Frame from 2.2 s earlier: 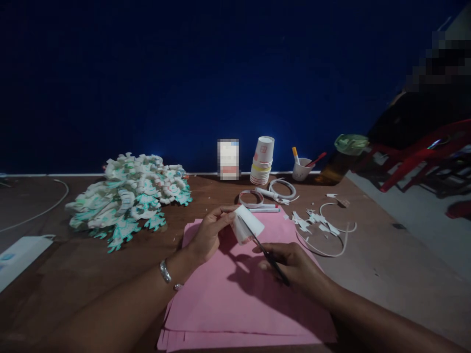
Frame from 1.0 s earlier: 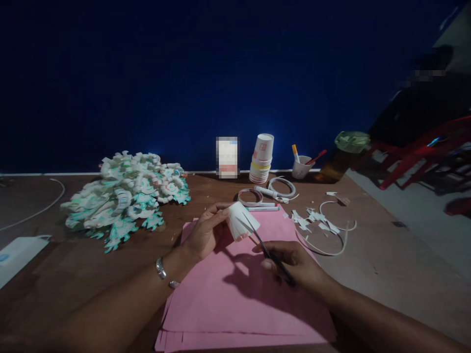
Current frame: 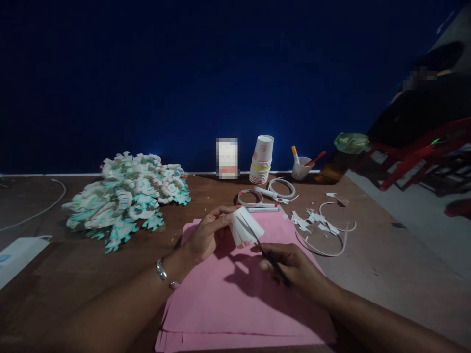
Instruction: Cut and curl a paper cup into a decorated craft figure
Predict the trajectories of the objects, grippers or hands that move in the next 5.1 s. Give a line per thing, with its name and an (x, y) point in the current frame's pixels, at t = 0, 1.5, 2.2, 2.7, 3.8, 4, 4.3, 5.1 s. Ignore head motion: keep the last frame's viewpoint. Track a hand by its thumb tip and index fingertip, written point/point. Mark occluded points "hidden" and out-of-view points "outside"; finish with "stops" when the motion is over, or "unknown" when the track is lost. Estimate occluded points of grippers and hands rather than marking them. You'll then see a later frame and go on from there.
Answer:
left hand: (234, 216)/(233, 215) (228, 210)/(232, 203) (231, 212)/(234, 206) (231, 213)/(234, 206) (236, 219)/(237, 215) (236, 220)/(237, 216) (238, 220)/(235, 219) (228, 211)/(226, 208)

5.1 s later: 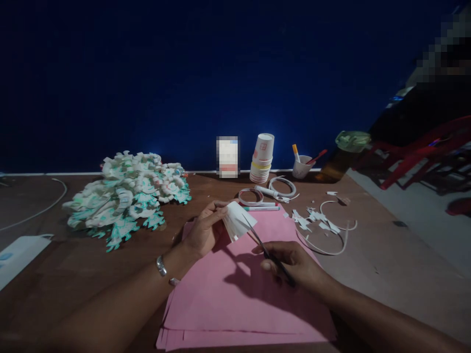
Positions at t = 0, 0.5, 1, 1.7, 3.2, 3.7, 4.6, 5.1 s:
white paper cup with cut strips: (239, 221) (241, 223) (241, 223) (244, 226) (237, 221) (240, 225) (243, 229) (245, 232)
left hand: (228, 209)/(226, 207) (231, 212)/(228, 210) (230, 213)/(228, 210) (234, 215)/(231, 214) (227, 208)/(222, 210) (230, 211)/(225, 213) (233, 215)/(227, 217) (236, 219)/(228, 220)
right hand: (258, 265)/(250, 256) (258, 266)/(250, 256) (258, 264)/(251, 257) (257, 262)/(250, 259) (256, 264)/(251, 258) (258, 264)/(251, 258) (257, 264)/(250, 260) (256, 266)/(254, 266)

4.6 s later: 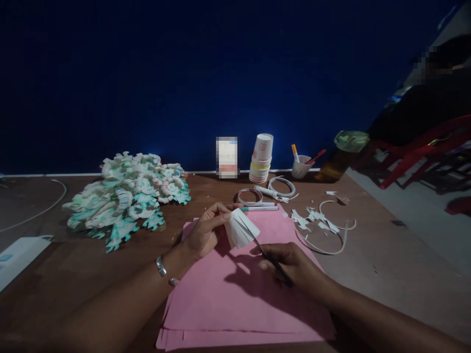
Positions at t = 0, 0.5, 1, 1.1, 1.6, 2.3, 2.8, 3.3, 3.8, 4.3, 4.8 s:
left hand: (233, 215)/(226, 217) (235, 219)/(227, 220) (237, 219)/(237, 210) (237, 218)/(237, 209) (229, 210)/(232, 202) (231, 212)/(235, 204) (232, 214)/(231, 211) (234, 214)/(232, 213) (235, 216)/(233, 214) stops

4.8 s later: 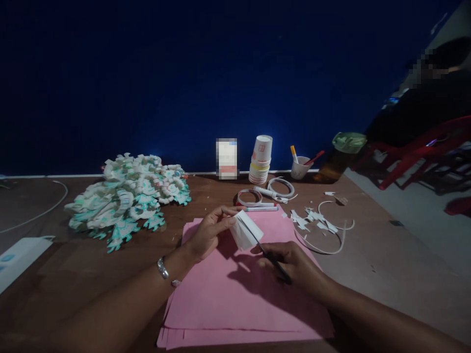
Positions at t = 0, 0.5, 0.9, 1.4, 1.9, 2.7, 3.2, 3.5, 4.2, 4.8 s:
white paper cup with cut strips: (247, 230) (237, 220) (237, 221) (240, 224) (240, 225) (240, 225) (240, 225) (240, 224) (242, 227) (245, 232)
left hand: (236, 219)/(235, 217) (228, 209)/(228, 204) (228, 209)/(233, 201) (231, 213)/(237, 203) (232, 213)/(238, 204) (232, 213)/(238, 204) (231, 214)/(237, 205) (230, 213)/(237, 204) (234, 218)/(240, 206) (236, 220)/(242, 210)

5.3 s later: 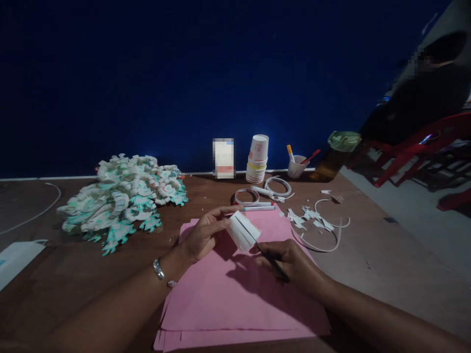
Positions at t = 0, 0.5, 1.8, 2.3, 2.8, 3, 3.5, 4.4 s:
white paper cup with cut strips: (243, 231) (246, 226) (253, 231) (255, 225) (251, 224) (248, 223) (246, 222) (231, 213)
black-handled scissors: (263, 253) (259, 252) (277, 230) (277, 235) (274, 241) (270, 243) (260, 248) (261, 246)
left hand: (233, 220)/(239, 209) (233, 220)/(239, 204) (245, 236)/(247, 210) (239, 241)/(250, 218) (245, 238)/(243, 210) (241, 232)/(239, 204) (236, 221)/(236, 200) (222, 209)/(222, 194)
right hand: (253, 262)/(248, 261) (266, 260)/(258, 260) (262, 234)/(263, 223) (264, 238)/(262, 233) (269, 240)/(260, 232) (264, 242)/(256, 236) (268, 252)/(252, 245) (267, 258)/(252, 248)

